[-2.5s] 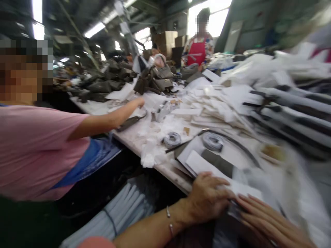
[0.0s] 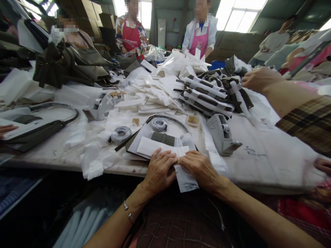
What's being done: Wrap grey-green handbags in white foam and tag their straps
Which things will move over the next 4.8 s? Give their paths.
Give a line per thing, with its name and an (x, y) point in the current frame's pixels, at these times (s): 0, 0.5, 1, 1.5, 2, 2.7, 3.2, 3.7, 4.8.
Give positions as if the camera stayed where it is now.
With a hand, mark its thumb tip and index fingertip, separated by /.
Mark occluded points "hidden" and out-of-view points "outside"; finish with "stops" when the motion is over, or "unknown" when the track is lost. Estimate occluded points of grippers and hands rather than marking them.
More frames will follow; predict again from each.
translucent white foam strip: (185, 171) (182, 153) stops
left hand: (176, 168)/(179, 161) (175, 155)/(176, 158) (181, 162)/(181, 156) (181, 162)/(182, 155) (180, 161)/(182, 155) (180, 161)/(182, 155) (181, 162)/(182, 156) stops
right hand: (182, 163)/(180, 168) (178, 149)/(179, 152) (176, 144)/(179, 144) (239, 129)/(239, 130) (230, 131)/(232, 133) (236, 152)/(241, 153) (214, 154)/(217, 157) (177, 149)/(177, 141) (175, 138)/(173, 138)

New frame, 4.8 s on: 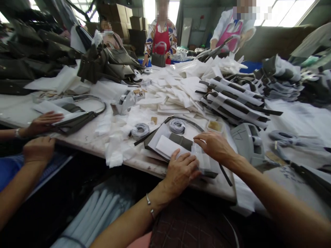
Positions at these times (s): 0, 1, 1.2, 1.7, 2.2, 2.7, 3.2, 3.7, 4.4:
grey-green handbag with white foam padding: (178, 147) (186, 151) stops
translucent white foam strip: (202, 158) (213, 155) (214, 155) (212, 156) (212, 155) (211, 155) (214, 156) (211, 156) (211, 157)
left hand: (200, 172)/(200, 163) (162, 166)/(173, 157) (161, 164)/(171, 157) (165, 170)/(176, 162) (161, 166)/(176, 159) (161, 164)/(173, 154) (166, 161)/(172, 153) stops
right hand: (194, 142)/(192, 142) (187, 168)/(179, 153) (186, 166)/(176, 155) (184, 163)/(177, 154) (178, 171)/(176, 153) (176, 169)/(175, 151) (174, 163)/(170, 149) (217, 129)/(214, 126) (240, 175)/(243, 176)

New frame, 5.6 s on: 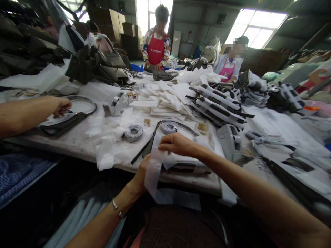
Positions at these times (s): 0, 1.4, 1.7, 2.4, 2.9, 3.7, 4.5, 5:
grey-green handbag with white foam padding: (178, 153) (177, 143) (177, 142) (180, 142) (182, 146) (182, 146) (183, 146) (184, 147)
translucent white foam strip: (200, 164) (185, 145) (183, 144) (191, 141) (198, 150) (200, 150) stops
translucent white foam strip: (154, 176) (147, 150) (146, 149) (154, 151) (163, 166) (159, 167) (164, 168) (166, 161)
left hand: (156, 163)/(162, 158) (140, 159)/(148, 143) (139, 159)/(146, 143) (149, 156)/(154, 143) (158, 159)/(166, 152) (162, 160)/(166, 152) (164, 162)/(165, 152) (160, 162)/(167, 155)

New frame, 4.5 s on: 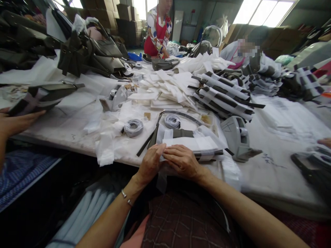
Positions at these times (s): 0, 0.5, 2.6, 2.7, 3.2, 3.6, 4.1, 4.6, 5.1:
translucent white foam strip: (164, 165) (167, 157) (168, 149) (169, 165) (168, 144) (167, 143) (168, 142) (167, 139) (169, 138)
left hand: (165, 158)/(166, 147) (161, 157)/(168, 150) (169, 160)/(167, 156) (167, 158)/(168, 157) (168, 156)/(167, 157) (163, 148)/(164, 152) (172, 154)/(174, 148) stops
right hand: (166, 161)/(162, 159) (165, 180)/(158, 175) unknown

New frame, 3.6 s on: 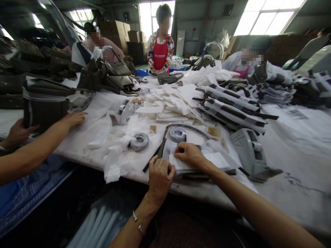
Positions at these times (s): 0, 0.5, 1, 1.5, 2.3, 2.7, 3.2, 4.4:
left hand: (169, 164)/(171, 168) (179, 171)/(181, 164) (181, 172)/(180, 163) (182, 171)/(181, 163) (181, 172)/(180, 163) (182, 176)/(181, 164) (182, 177)/(181, 164) (183, 176)/(181, 167)
right hand: (177, 155)/(176, 155) (174, 152)/(178, 146) (277, 146)/(275, 147) (269, 156)/(267, 158) (275, 187)/(279, 188) (223, 165)/(224, 167) unknown

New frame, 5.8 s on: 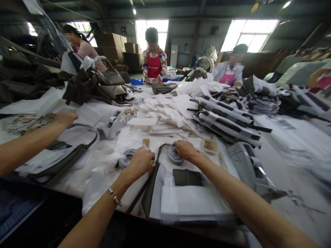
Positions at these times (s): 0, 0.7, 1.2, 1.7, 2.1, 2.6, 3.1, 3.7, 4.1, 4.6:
small paper strap tag: hidden hidden hidden (170, 134) (169, 137) (169, 145) (170, 142) (171, 153) (175, 157) (178, 156)
left hand: (152, 160)/(154, 162) (166, 134)/(171, 133) (176, 136)/(174, 134) (171, 128)/(168, 130) (171, 132)/(167, 134) (172, 143)/(172, 139) (173, 142)/(174, 138) (173, 144)/(178, 143) (178, 148)/(183, 143) (174, 143)/(173, 140)
right hand: (176, 149)/(175, 147) (175, 151)/(173, 150) (175, 151)/(172, 150) (170, 139)/(172, 137) (170, 150)/(172, 144) (168, 161)/(166, 157) (170, 160)/(168, 157) (176, 149)/(178, 153) (184, 141)/(182, 145) (192, 136)/(191, 138)

